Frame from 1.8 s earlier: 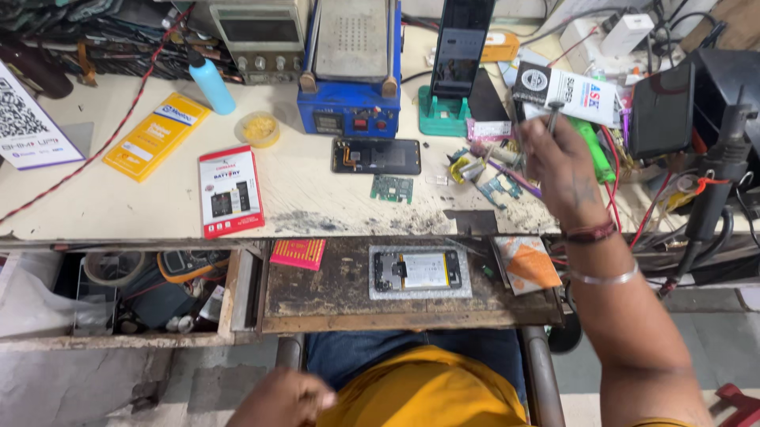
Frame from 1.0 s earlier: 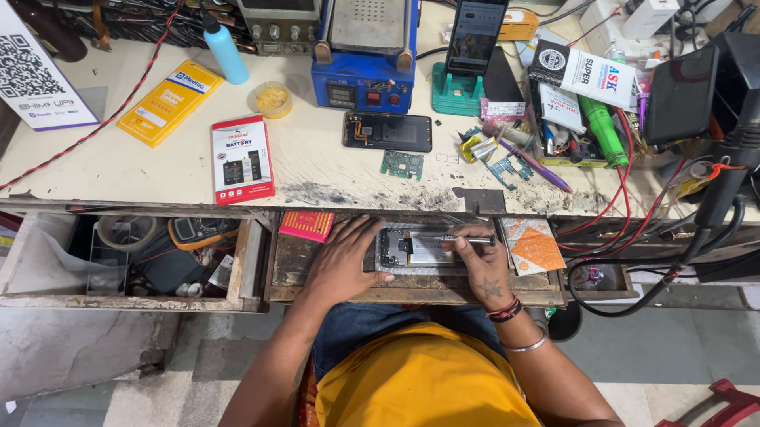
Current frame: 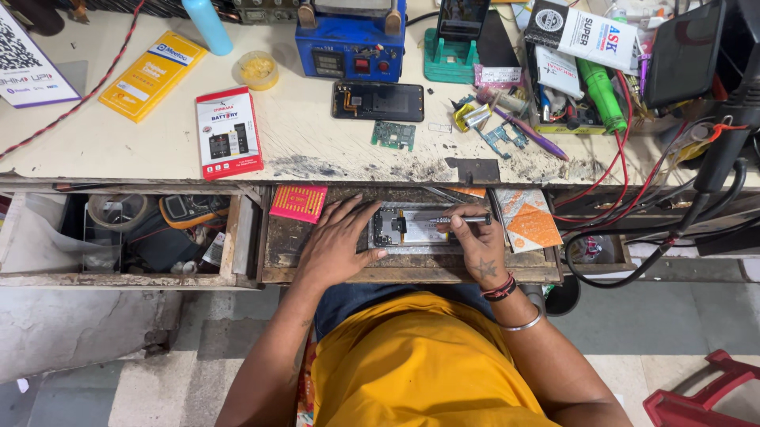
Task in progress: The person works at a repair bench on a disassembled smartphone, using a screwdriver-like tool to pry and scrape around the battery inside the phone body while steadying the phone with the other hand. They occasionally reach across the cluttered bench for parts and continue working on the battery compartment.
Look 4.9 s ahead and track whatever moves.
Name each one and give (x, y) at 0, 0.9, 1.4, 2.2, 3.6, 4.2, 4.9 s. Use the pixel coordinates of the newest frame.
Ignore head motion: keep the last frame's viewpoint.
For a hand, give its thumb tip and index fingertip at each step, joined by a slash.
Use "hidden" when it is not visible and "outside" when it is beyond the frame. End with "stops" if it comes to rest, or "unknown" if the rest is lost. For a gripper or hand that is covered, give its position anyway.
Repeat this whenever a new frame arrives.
silver precision screwdriver with black cap: (457, 219) hidden hidden (466, 189) (447, 228) (466, 229) (513, 224)
right hand: (455, 220)/(452, 217) (473, 24)/(487, 23) (463, 11)/(479, 11) (464, 191)/(459, 201) (440, 231)/(440, 225) (467, 227)/(461, 225) (536, 223)/(527, 217)

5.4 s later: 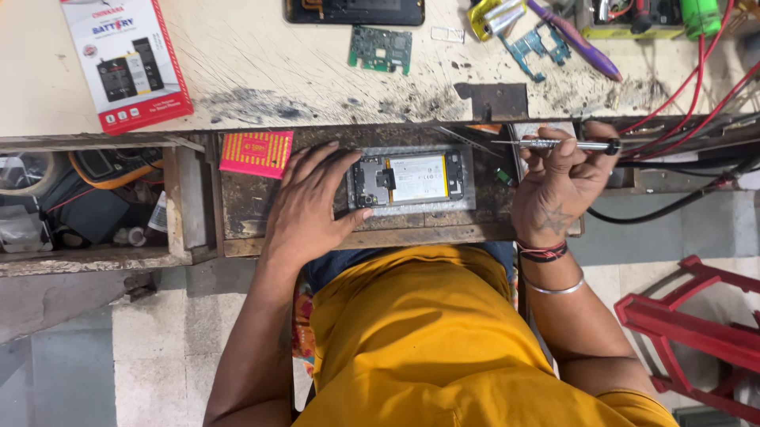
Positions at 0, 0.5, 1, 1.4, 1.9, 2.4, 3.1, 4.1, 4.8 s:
silver precision screwdriver with black cap: (556, 144) (464, 1) outside outside (490, 115) (525, 167) (519, 163) (519, 174) (517, 174)
right hand: (570, 139)/(592, 125) outside outside outside (485, 107)/(529, 89) (525, 160)/(565, 148) (512, 158)/(547, 145) (516, 170)/(550, 155) (514, 170)/(547, 155)

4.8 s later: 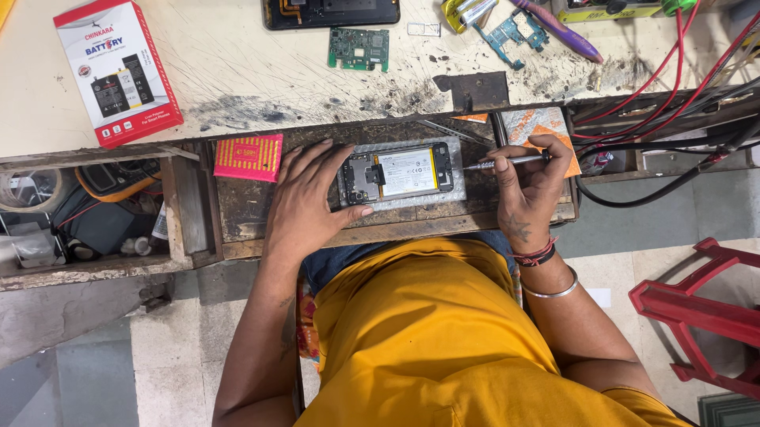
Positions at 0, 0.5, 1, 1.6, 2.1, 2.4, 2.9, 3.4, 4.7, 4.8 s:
silver precision screwdriver with black cap: (503, 161) (503, 160) (503, 161) (502, 161) (501, 165) (477, 164) (474, 161) (476, 158) (480, 147) (477, 149)
right hand: (500, 157)/(532, 141) (500, 157)/(530, 140) (500, 157)/(528, 142) (501, 157)/(530, 142) (489, 160)/(517, 146) (462, 171)/(474, 148) (464, 170)/(472, 141) (459, 170)/(466, 142) (461, 162)/(476, 132) (461, 163)/(474, 133)

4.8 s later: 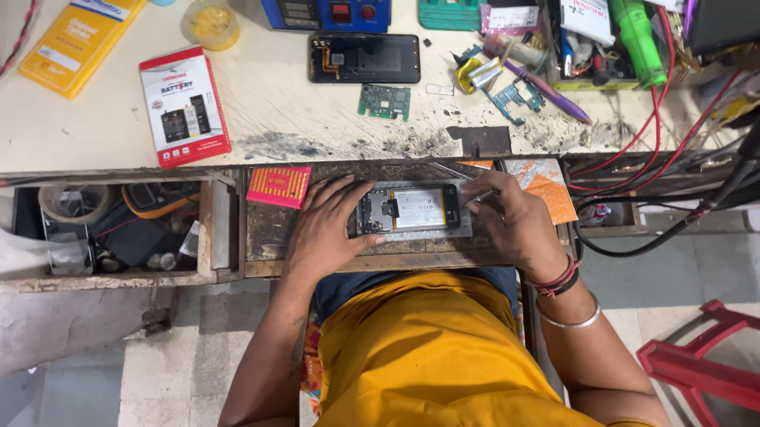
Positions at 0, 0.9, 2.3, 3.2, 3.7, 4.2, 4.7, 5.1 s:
silver precision screwdriver with black cap: (483, 196) (479, 190) (398, 60) (429, 70) (424, 190) (415, 200) stops
left hand: (382, 242)/(367, 180) (382, 239)/(370, 175) (386, 235)/(370, 171) (386, 233)/(370, 170) (375, 212)/(366, 181) (373, 211)/(370, 203) stops
right hand: (469, 208)/(481, 182) (471, 201)/(476, 177) (397, 58)/(416, 50) (418, 72)/(439, 64) (425, 192)/(443, 184) (414, 203)/(431, 195) stops

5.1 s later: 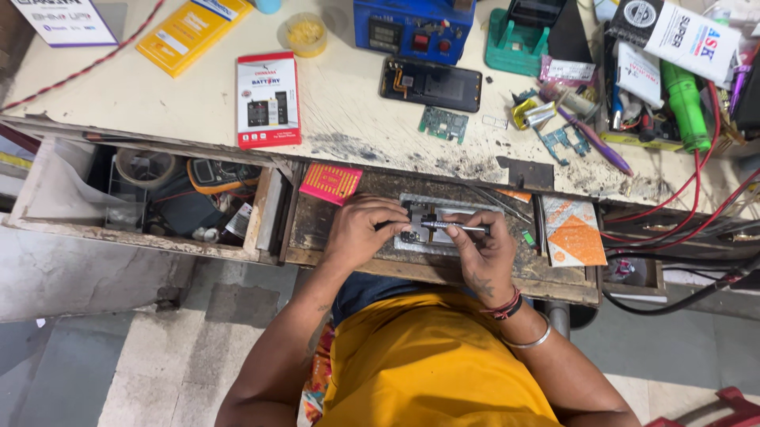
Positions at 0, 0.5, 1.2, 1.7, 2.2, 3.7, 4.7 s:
silver precision screwdriver with black cap: (451, 225) (448, 225) (448, 224) (447, 225) (448, 223) (544, 231) (528, 242)
left hand: (409, 228)/(405, 219) (407, 227)/(405, 216) (406, 228)/(404, 215) (406, 228)/(403, 216) (406, 227)/(405, 217) (416, 257)/(416, 193) (413, 256)/(415, 198)
right hand: (451, 227)/(467, 224) (449, 228)/(462, 223) (447, 226)/(461, 221) (447, 226)/(460, 222) (448, 224)/(461, 221) (530, 228)/(571, 213) (516, 239)/(550, 221)

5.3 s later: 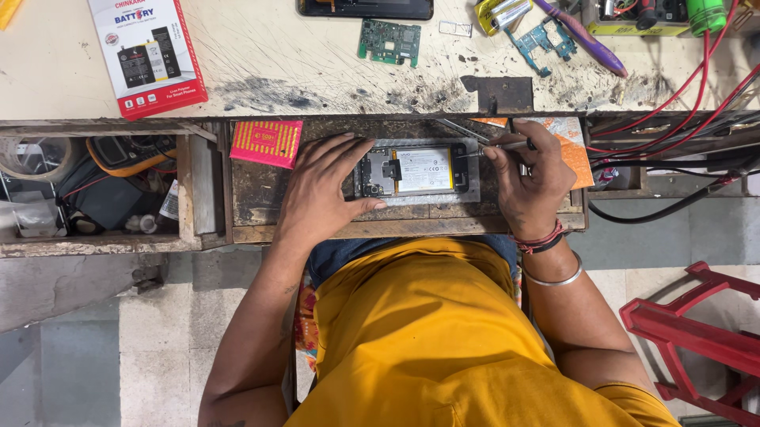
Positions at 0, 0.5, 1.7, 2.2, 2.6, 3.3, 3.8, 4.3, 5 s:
silver precision screwdriver with black cap: (499, 147) (486, 145) (462, 140) (471, 136) (468, 134) (503, 70) outside outside (440, 71)
left hand: (380, 210)/(369, 139) (381, 210)/(369, 139) (380, 207)/(368, 137) (380, 205)/(367, 135) (380, 205)/(368, 136) (380, 202)/(369, 132) (382, 202)/(370, 131) (382, 200)/(369, 129) (381, 188)/(364, 128)
right hand: (487, 146)/(520, 122) (480, 148)/(497, 122) (457, 147)/(461, 118) (458, 147)/(467, 114) (457, 146)/(464, 113) (476, 72)/(524, 49) outside outside (454, 69)/(464, 62)

